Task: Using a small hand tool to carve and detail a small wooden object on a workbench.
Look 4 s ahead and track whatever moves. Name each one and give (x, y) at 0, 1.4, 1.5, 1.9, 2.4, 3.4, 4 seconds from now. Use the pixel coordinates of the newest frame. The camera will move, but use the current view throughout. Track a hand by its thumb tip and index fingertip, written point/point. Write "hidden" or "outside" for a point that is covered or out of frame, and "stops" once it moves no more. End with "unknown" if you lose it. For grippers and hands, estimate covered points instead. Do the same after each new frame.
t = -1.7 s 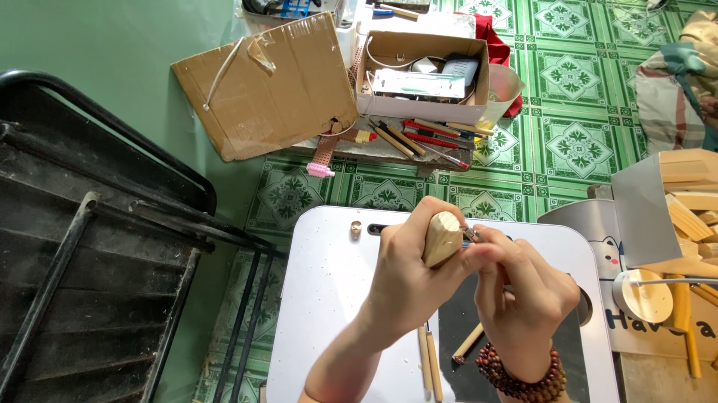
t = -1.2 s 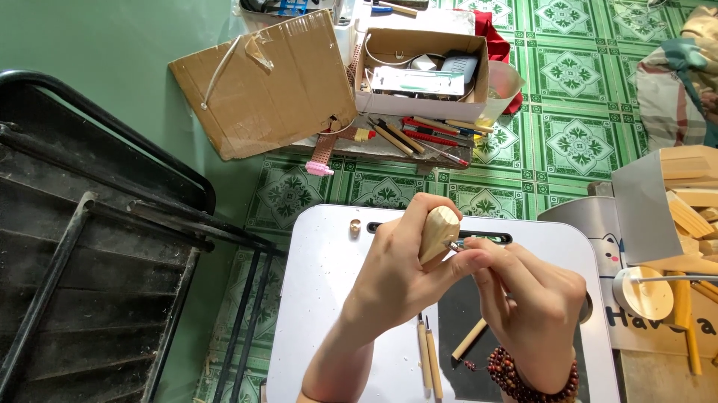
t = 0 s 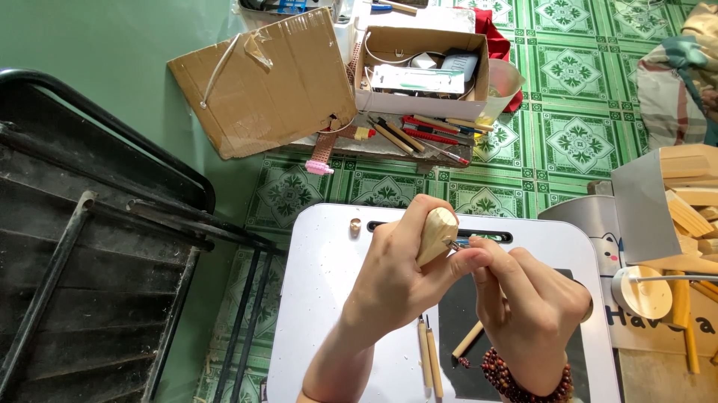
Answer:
small pale wooden block: (436, 235) (444, 235) (434, 244) (427, 253) (430, 261) (412, 247) (409, 257)
dark-handled carving knife: (463, 247) (497, 241) (526, 250) (560, 253) (562, 251) (516, 251) (519, 250)
left hand: (481, 255)/(448, 236) (493, 256)/(464, 230) (481, 259)/(462, 235) (464, 268)/(459, 254) (459, 270)/(463, 260) (361, 192)/(436, 231) (350, 194)/(435, 249)
right hand: (471, 257)/(471, 244) (496, 244)/(491, 232) (525, 245)/(511, 235) (548, 243)/(542, 230) (561, 242)/(542, 227) (508, 249)/(505, 234) (513, 249)/(511, 234)

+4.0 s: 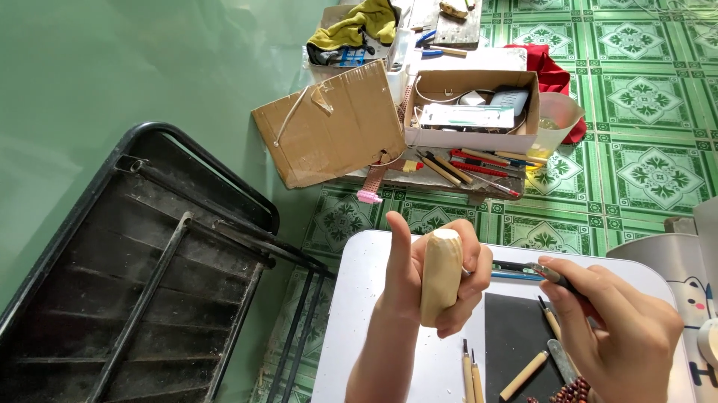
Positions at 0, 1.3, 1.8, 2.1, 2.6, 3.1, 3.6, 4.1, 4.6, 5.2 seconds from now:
small pale wooden block: (441, 275) (482, 266) (477, 263) (477, 260) (471, 258) (465, 256) (461, 254) (458, 253) (455, 255) (465, 244)
dark-handled carving knife: (559, 280) (520, 289) (513, 289) (505, 279) (498, 275) (491, 272) (487, 265) (485, 262) (487, 257) (511, 265)
left hand: (390, 217)/(465, 270) (469, 264)/(505, 241) (519, 298)/(499, 244) (515, 284)/(497, 255) (508, 281)/(489, 255) (502, 275)/(483, 261) (503, 269)/(476, 261) (496, 264)/(470, 261) (499, 263)/(471, 257) (490, 258)/(490, 231)
right hand: (553, 279)/(550, 263) (530, 294)/(519, 270) (523, 294)/(516, 273) (518, 289)/(513, 273) (502, 284)/(507, 270) (501, 281)/(504, 266) (500, 272)/(503, 258) (501, 267)/(501, 254) (497, 268)/(500, 249) (512, 270)/(505, 250)

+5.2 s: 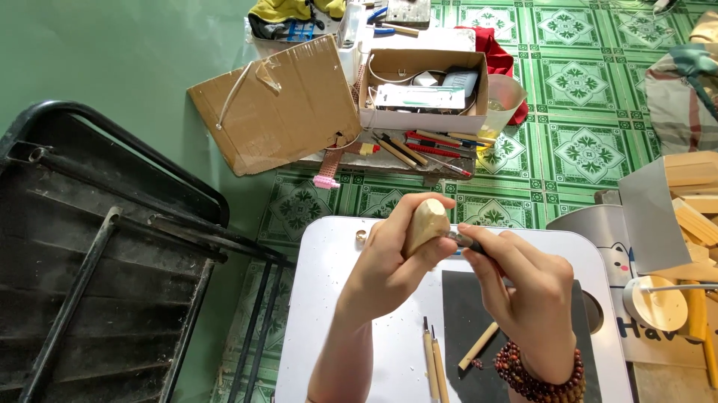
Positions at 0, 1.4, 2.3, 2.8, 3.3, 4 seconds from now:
dark-handled carving knife: (470, 244) (455, 249) (456, 248) (456, 245) (454, 245) (461, 246)
left hand: (451, 239)/(449, 213) (468, 256)/(439, 237) (469, 252)/(442, 230) (466, 256)/(443, 224) (462, 252)/(438, 240) (469, 253)/(451, 224)
right hand: (471, 250)/(464, 230) (465, 258)/(462, 250) (473, 259)/(462, 249) (473, 256)/(461, 256) (472, 251)/(459, 251) (468, 257)/(466, 251)

